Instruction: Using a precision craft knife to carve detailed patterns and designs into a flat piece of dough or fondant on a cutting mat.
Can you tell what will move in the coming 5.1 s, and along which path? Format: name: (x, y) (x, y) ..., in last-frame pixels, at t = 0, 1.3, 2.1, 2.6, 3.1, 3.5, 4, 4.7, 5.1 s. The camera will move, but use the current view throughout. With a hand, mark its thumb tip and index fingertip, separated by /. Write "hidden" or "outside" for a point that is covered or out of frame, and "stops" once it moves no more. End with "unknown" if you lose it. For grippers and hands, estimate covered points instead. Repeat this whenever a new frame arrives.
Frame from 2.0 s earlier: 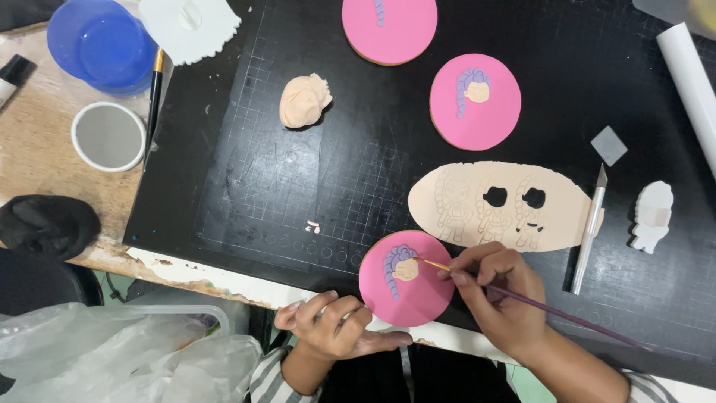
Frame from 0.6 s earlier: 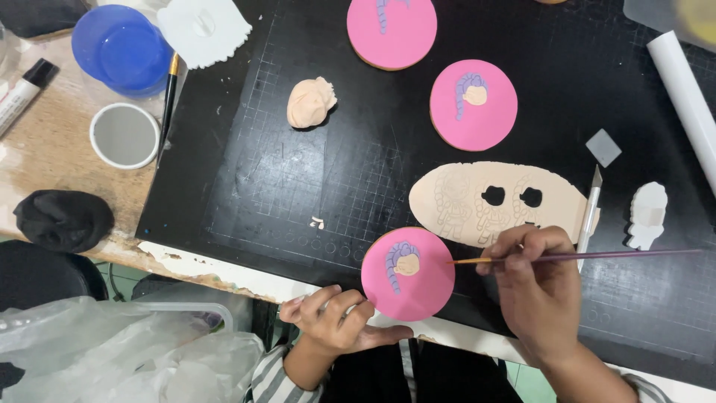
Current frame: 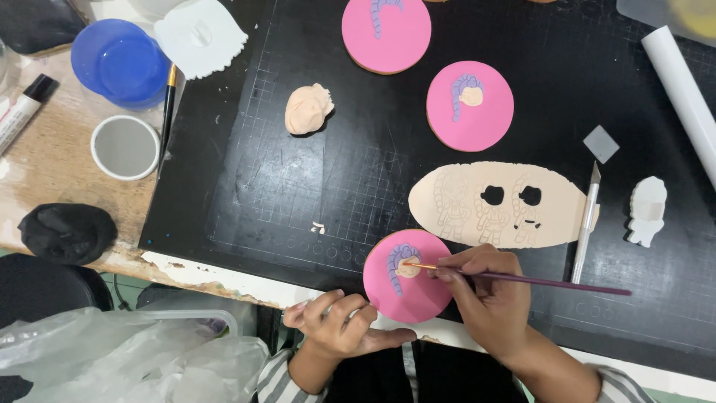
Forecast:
purple-handled paintbrush: (517, 279) (525, 256) (509, 262) (514, 257) (530, 244) (523, 241) (520, 250) (514, 258) (412, 291)
right hand: (451, 273)/(474, 268) (457, 259)/(479, 255) (446, 269)/(466, 263) (452, 267)/(472, 263) (461, 256)/(479, 252) (465, 254)/(483, 250) (456, 257)/(471, 255) (457, 261)/(469, 260) (428, 269)/(389, 249)

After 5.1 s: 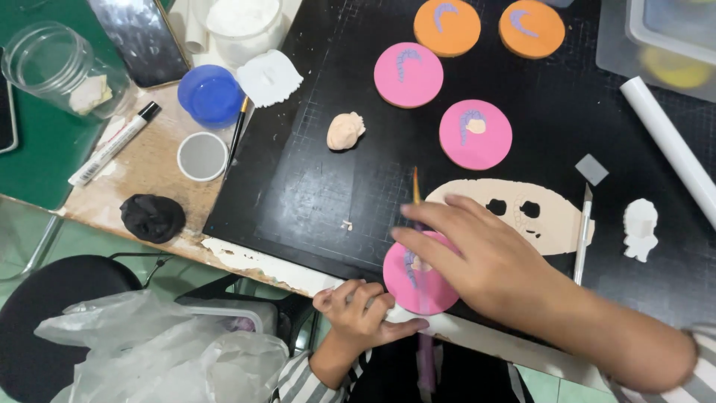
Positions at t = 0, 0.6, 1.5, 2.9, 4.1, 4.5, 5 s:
purple-handled paintbrush: (422, 274) (308, 155) (324, 151) stops
silver craft knife: (583, 235) (583, 235) (583, 235) hidden hidden (611, 230) (592, 225)
left hand: (427, 322)/(385, 304) (426, 320)/(377, 306) (432, 333)/(379, 309) (396, 327)/(390, 310) (421, 304)/(394, 315) (417, 309)/(391, 321) (411, 313)/(383, 325)
right hand: (435, 251)/(403, 231) (326, 123)/(325, 131) (598, 241)/(570, 242) unknown

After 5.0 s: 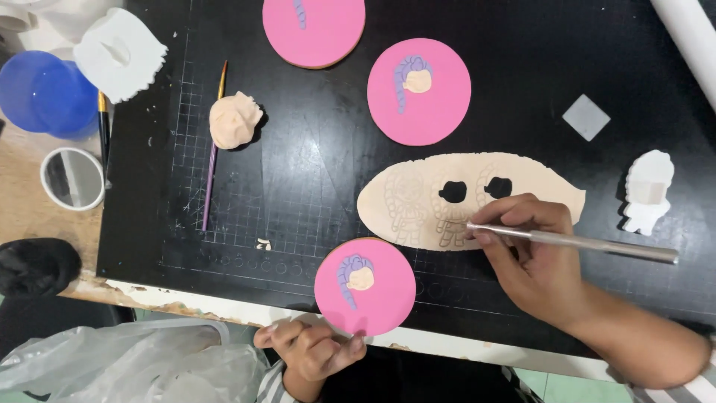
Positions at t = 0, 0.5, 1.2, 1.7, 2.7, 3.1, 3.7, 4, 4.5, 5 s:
silver craft knife: (565, 241) (561, 263) (552, 258) (551, 260) (538, 268) (525, 273) (530, 263) (528, 264) (520, 270) (520, 270)
right hand: (487, 232)/(515, 220) (485, 250)/(513, 250) (481, 250)/(505, 244) (481, 249)/(506, 243) (475, 254)/(487, 247) (485, 266)/(471, 240) (483, 261)/(496, 205) (480, 261)/(490, 209) (483, 268)/(482, 212) (485, 262)/(471, 245)

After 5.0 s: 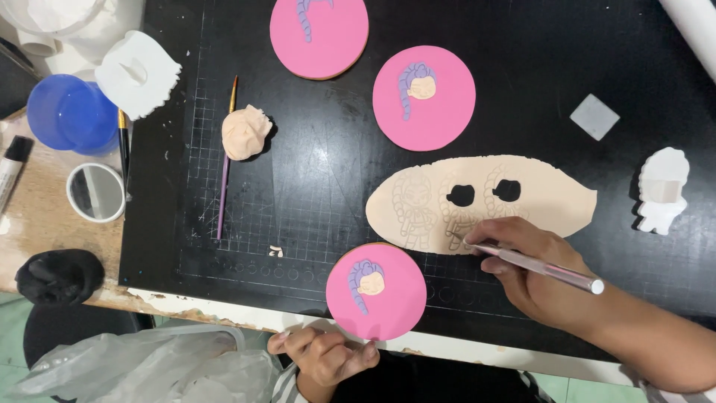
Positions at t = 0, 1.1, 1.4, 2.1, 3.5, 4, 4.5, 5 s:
silver craft knife: (525, 261) (521, 266) (524, 265) (524, 270) (524, 283) (521, 276) (512, 255) (520, 235)
right hand: (488, 255)/(474, 238) (488, 259)/(488, 223) (480, 266)/(484, 231) (479, 270)/(487, 255) (483, 271)/(498, 259) (475, 264)/(466, 248) (475, 246)/(461, 231) (477, 237)/(456, 224)

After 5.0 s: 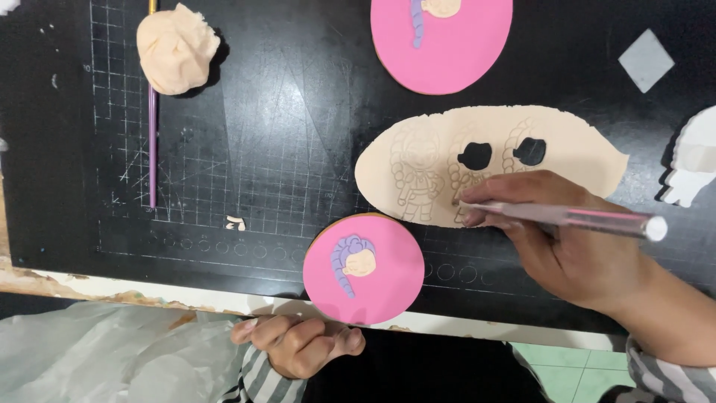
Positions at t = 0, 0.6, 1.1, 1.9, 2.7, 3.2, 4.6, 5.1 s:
silver craft knife: (553, 214) (559, 181) (563, 174) (572, 166) (599, 163) (344, 168) (306, 220) (313, 223)
tiny peach fondant cutout: hidden (458, 202) (458, 202) (458, 202) (467, 208) (301, 256) (243, 272) (239, 276)
left hand: (352, 334)/(325, 339) (350, 335)/(324, 338) (350, 336)/(323, 339) (349, 335)/(320, 340) (355, 326)/(320, 339) (360, 325)/(322, 334) (280, 326)/(261, 283) (263, 330)/(247, 275)
right hand: (495, 213)/(469, 195) (497, 194)/(481, 180) (495, 191)/(486, 178) (504, 188)/(511, 164) (517, 193)/(552, 157) (322, 224)/(333, 166) (279, 257)/(288, 224) (283, 249)/(295, 220)

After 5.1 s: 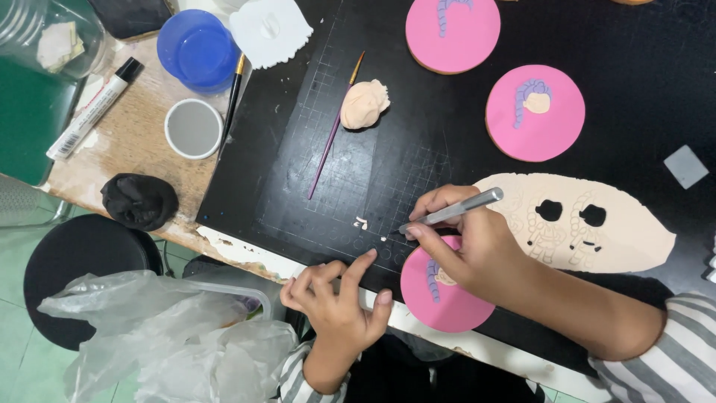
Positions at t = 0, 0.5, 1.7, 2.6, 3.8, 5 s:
silver craft knife: (444, 214) (442, 231) (447, 229) (469, 280) (462, 287) (691, 235)
left hand: (385, 291)/(369, 254) (382, 288)/(372, 252) (386, 282)/(374, 251) (385, 281)/(371, 248) (384, 279)/(369, 248) (386, 302)/(369, 275)
right hand: (416, 231)/(431, 210) (408, 246)/(416, 238) (417, 245)/(431, 225) (437, 276)/(444, 275) (431, 287)/(436, 283) (636, 217)/(682, 207)

